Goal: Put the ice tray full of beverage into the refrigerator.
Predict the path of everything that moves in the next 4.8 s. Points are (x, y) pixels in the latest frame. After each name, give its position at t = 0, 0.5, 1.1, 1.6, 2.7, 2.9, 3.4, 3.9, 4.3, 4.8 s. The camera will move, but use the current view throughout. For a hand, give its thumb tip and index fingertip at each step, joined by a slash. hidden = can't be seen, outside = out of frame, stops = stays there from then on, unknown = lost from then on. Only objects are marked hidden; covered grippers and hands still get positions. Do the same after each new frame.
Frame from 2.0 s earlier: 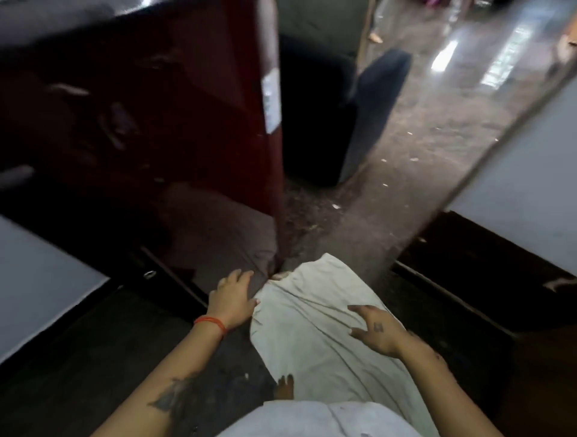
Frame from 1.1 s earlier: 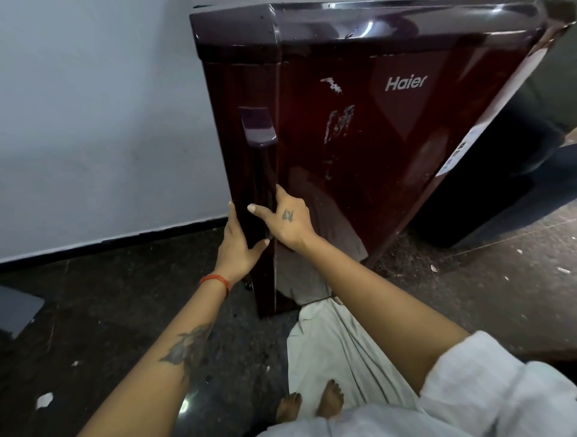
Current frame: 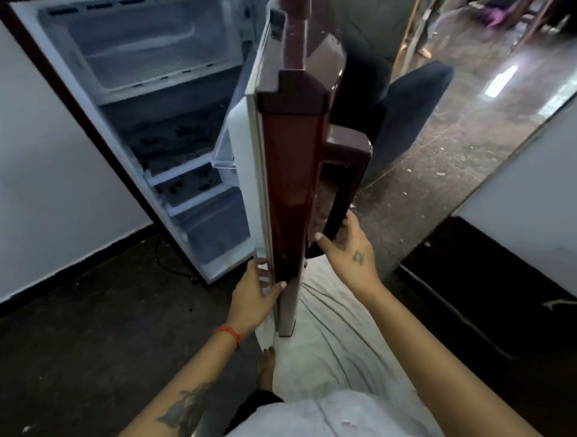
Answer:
maroon refrigerator door: (284, 171) (360, 163) (371, 116) (383, 103) (371, 105) stops
left hand: (285, 282)/(270, 263) (341, 235)/(325, 201) (389, 167)/(401, 112) (427, 154)/(442, 101) outside outside outside outside outside outside
right hand: (317, 231)/(336, 206) (398, 233)/(429, 204) (421, 172)/(456, 128) (456, 152)/(492, 99) outside unknown

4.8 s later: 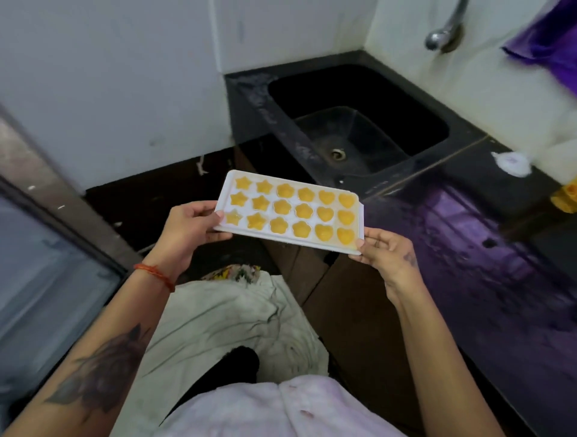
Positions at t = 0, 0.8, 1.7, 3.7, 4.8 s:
white ice tray with orange beverage: (291, 212) outside outside hidden hidden
left hand: (223, 211)/(228, 204) outside outside unknown
right hand: (355, 240)/(355, 228) (76, 280)/(73, 265) outside unknown

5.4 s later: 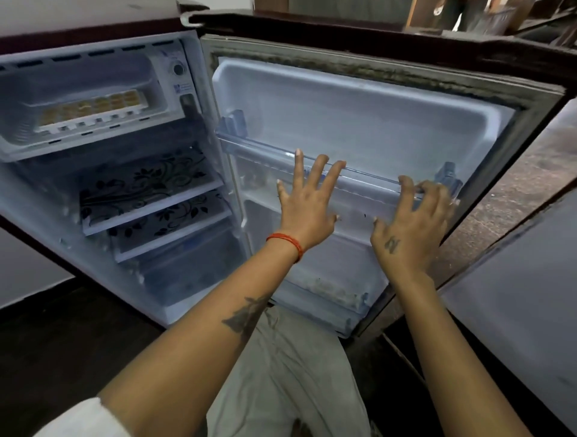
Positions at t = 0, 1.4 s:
maroon refrigerator door: (347, 185) (30, 234)
left hand: (338, 212)/(339, 161) (36, 357)/outside
right hand: (383, 217)/(405, 181) (13, 332)/(34, 269)

